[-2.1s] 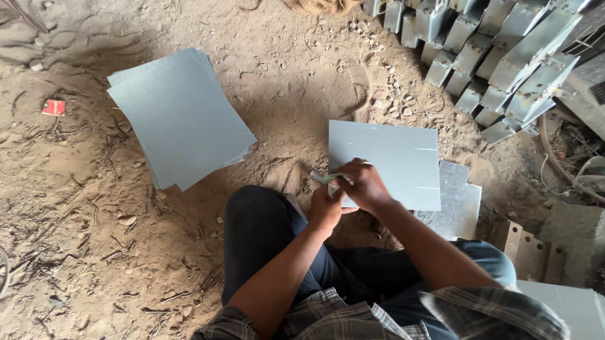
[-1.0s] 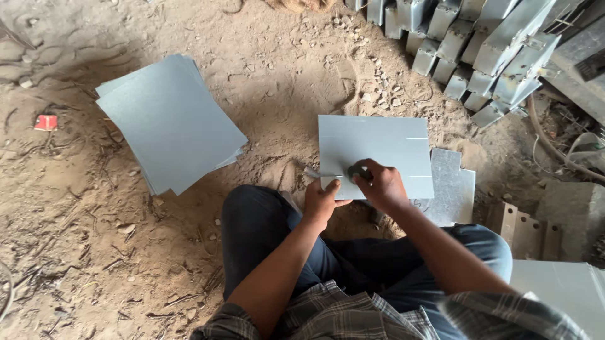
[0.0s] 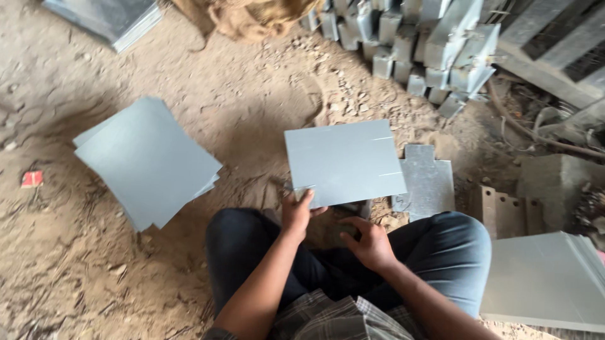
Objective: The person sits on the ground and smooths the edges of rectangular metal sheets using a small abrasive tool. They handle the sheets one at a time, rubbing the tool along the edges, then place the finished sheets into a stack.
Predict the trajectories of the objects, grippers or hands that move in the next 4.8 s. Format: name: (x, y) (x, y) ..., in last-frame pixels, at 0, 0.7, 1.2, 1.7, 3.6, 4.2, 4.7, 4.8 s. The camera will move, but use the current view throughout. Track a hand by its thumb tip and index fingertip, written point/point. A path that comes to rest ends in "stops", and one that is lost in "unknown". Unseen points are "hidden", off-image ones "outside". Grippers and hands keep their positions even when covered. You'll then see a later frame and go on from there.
grey metal sheet with scribed marks: (344, 163) (356, 163) (372, 162) (483, 156) (555, 287) stops
small square metal template: (302, 196) (300, 203) (306, 206) (289, 209) (306, 218) (213, 220) hidden hidden
left hand: (311, 190)/(314, 187) (312, 203)/(310, 200) (318, 209)/(316, 203) (294, 207)/(295, 203) (312, 219)/(312, 216) (205, 217)/(200, 208) (169, 228)/(171, 225) (169, 228)/(171, 225)
right hand: (346, 238)/(344, 223) (376, 193)/(369, 203) (389, 187)/(383, 187) (494, 201)/(486, 188) (397, 250)/(395, 240) (345, 257)/(343, 247) stops

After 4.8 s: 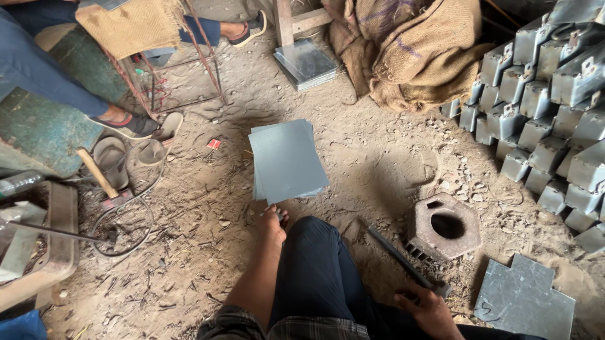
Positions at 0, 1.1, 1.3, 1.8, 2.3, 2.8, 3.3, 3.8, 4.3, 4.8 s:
plain grey metal sheet: (287, 161) (297, 156) (328, 151) (429, 209) (433, 213) (429, 216) (430, 216) (433, 220) stops
left hand: (273, 205)/(275, 205) (285, 186)/(281, 184) (306, 186)/(301, 183) (378, 231)/(378, 232) (381, 241)/(384, 236) (377, 239)/(378, 239) (377, 241)/(378, 239) (364, 239)/(363, 227) (374, 237)/(368, 219) (379, 240)/(377, 230)
right hand: (398, 298)/(398, 291) (399, 299)/(399, 292) (401, 293)/(401, 287) (394, 288)/(397, 278) outside outside/(508, 320) (432, 279)/(475, 257) (430, 280)/(474, 262) stops

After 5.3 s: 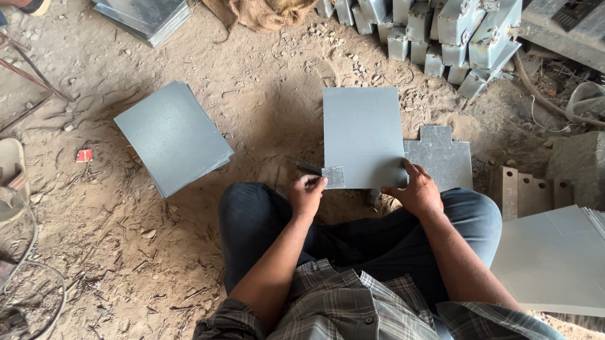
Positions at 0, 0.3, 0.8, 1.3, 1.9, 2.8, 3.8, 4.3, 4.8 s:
small dark green abrasive disc: hidden hidden hidden hidden hidden hidden hidden (416, 176) (389, 172)
left hand: (325, 178)/(322, 181) (327, 178)/(324, 179) (328, 178)/(325, 179) (332, 193)/(325, 179) (336, 191)/(325, 179) (335, 190)/(325, 183) (329, 173)/(334, 176) (337, 173)/(345, 174) (336, 173)/(345, 175)
right hand: (380, 192)/(408, 159) (380, 193)/(407, 160) (380, 193)/(407, 159) (380, 192)/(407, 160) (380, 192)/(406, 159) (380, 192)/(406, 159) (399, 179)/(410, 153) (415, 180)/(413, 163) (386, 175)/(389, 161)

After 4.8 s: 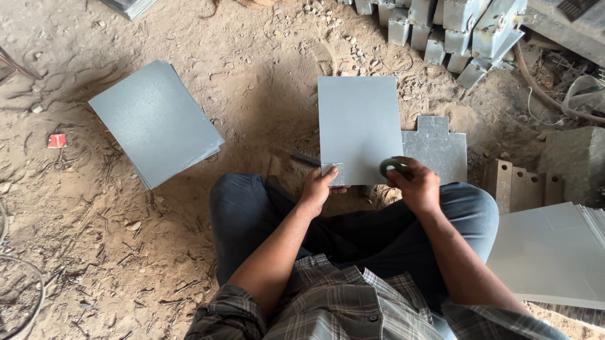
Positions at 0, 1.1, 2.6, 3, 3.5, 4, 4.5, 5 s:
small dark green abrasive disc: (392, 168) (342, 151) (378, 186) stops
left hand: (335, 167)/(344, 169) (334, 166)/(343, 171) (334, 173)/(316, 156) (338, 192)/(333, 161) (338, 193)/(333, 161) (335, 193)/(317, 167) (332, 191)/(323, 182) (331, 190)/(324, 186)
right hand: (389, 171)/(392, 157) (346, 149)/(342, 137) (377, 191)/(383, 171) stops

